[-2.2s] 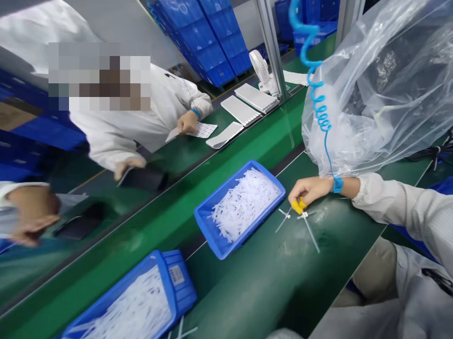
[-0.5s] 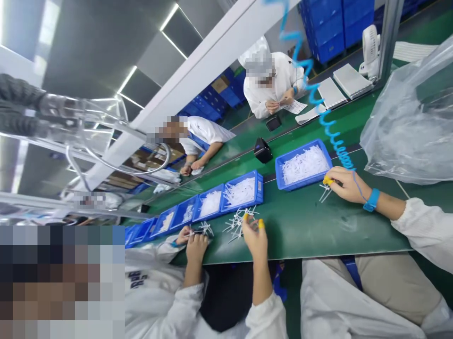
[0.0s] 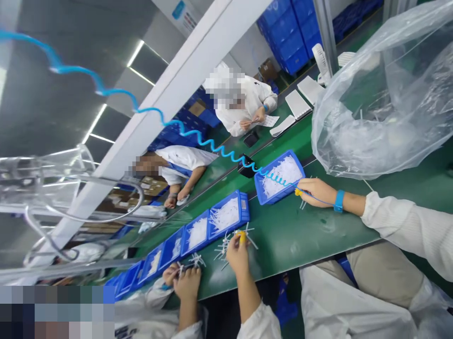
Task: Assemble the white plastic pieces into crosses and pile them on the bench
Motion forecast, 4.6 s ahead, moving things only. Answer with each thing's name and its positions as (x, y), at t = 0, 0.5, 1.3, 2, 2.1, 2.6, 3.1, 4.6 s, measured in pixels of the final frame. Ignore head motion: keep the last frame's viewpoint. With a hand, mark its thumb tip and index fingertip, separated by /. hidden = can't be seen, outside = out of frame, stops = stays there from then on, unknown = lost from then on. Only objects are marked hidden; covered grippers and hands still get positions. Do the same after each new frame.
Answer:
white plastic cross: hidden hidden (246, 227) (292, 188) (292, 188) (294, 192) stops
white plastic cross: hidden (269, 221) (249, 229) stops
right hand: (300, 193)/(299, 197) (298, 211)/(298, 215) (300, 213)/(298, 217) (293, 186)/(293, 186) (293, 187)/(292, 188) (298, 191)/(296, 190) (297, 191)/(299, 192) (297, 191)/(293, 193)

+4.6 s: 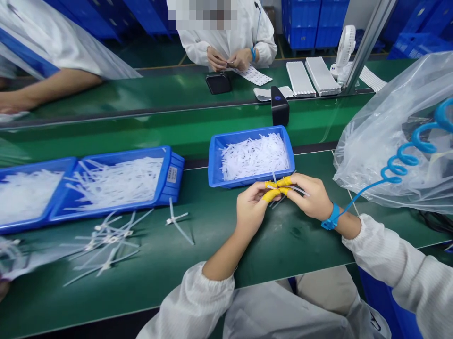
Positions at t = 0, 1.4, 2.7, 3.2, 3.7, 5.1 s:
left hand: (279, 191)/(274, 188) (272, 186)/(269, 185) (277, 195)/(279, 195) (282, 203)/(279, 218) (284, 204)/(285, 217) (287, 201)/(289, 211)
right hand: (285, 189)/(278, 190) (306, 161)/(305, 159) (282, 194)/(277, 191) (287, 207)/(283, 198) (283, 206)/(282, 199) (280, 195)/(282, 194)

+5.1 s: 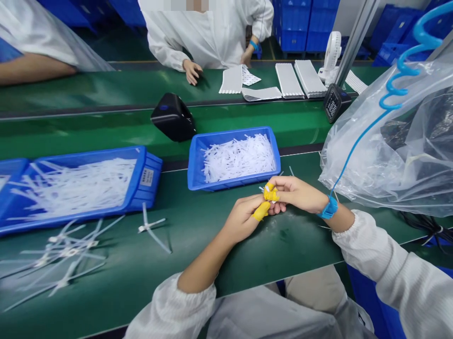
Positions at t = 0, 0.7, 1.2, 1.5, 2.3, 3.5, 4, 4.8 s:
white plastic cross: (265, 193) (269, 185) (268, 189) (268, 189) (265, 188) stops
left hand: (272, 203)/(274, 214) (262, 192)/(268, 193) (256, 189)/(262, 192) (254, 192)/(265, 189) (263, 193)/(260, 189) stops
right hand: (263, 197)/(266, 197) (269, 185)/(269, 179) (268, 188)/(266, 185) (267, 191)/(268, 182) (267, 187)/(266, 183) (261, 195)/(261, 190) (263, 190)/(265, 188) (262, 192)/(265, 189)

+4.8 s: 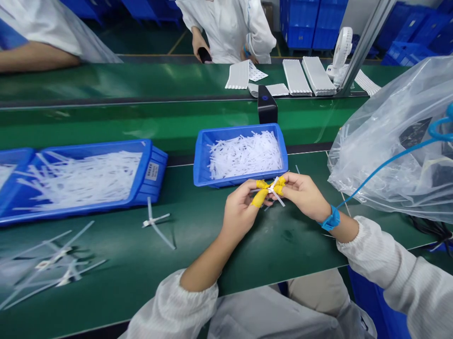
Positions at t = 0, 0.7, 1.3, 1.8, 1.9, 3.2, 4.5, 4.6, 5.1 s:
white plastic strip: hidden hidden hidden hidden hidden (301, 176) (288, 175) (287, 177) (288, 179)
right hand: (270, 191)/(273, 188) (269, 193)/(271, 188) (268, 194)/(274, 192) (272, 187)/(275, 188) (272, 186)/(276, 187) (300, 165)/(298, 162) (279, 181)/(281, 178) (275, 186)/(279, 180) (274, 185)/(280, 181)

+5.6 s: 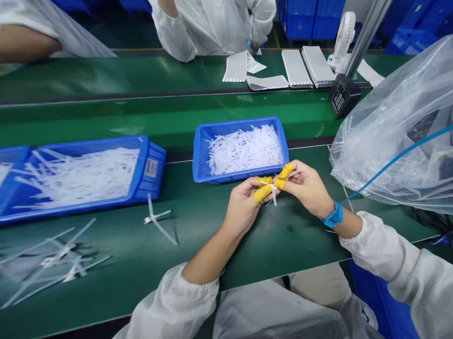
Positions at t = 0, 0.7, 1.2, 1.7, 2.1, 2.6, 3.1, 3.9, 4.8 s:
white plastic cross: (273, 187) (273, 190) (273, 188) (272, 188) (287, 176) (282, 179) (285, 181) hidden hidden
white plastic cross: (152, 218) (152, 218) (152, 218) (152, 218) (152, 218) (152, 218) (152, 218) (265, 167) (275, 174)
left hand: (273, 188)/(267, 187) (274, 192)/(266, 190) (273, 188)/(265, 187) (272, 189)/(263, 190) (263, 182)/(265, 177) (277, 200)/(273, 185) (172, 215)/(136, 205) (275, 172)/(242, 149) (277, 180)/(265, 170)
right hand: (274, 183)/(284, 178) (271, 190)/(282, 182) (275, 189)/(274, 175) (272, 189)/(273, 181) (288, 171)/(287, 161) (284, 176)/(282, 164) (295, 162)/(296, 162) (280, 182)/(273, 171) (281, 176)/(277, 174)

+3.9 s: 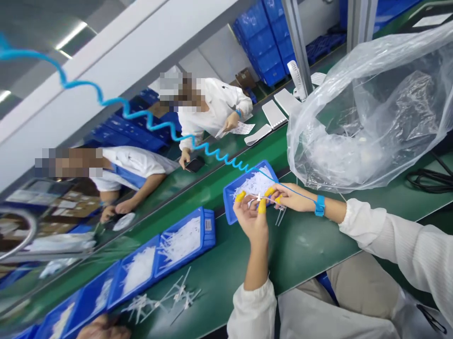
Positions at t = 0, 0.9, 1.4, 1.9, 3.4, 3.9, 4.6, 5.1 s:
white plastic cross: (256, 200) (268, 201) (270, 202) (271, 203) (268, 201) (267, 203) (273, 201) (275, 202)
left hand: (265, 200)/(242, 194) (272, 204)/(264, 199) (275, 205)/(273, 202) (275, 205)/(271, 205) (268, 203)/(264, 206) (264, 202)/(262, 205) (274, 205)/(274, 200) (278, 203)/(276, 200)
right hand: (275, 204)/(267, 199) (273, 200)/(271, 199) (275, 200)/(272, 200) (276, 203)/(273, 200) (267, 203)/(278, 197) (269, 198)/(281, 193) (272, 205)/(267, 200) (276, 199)/(275, 199)

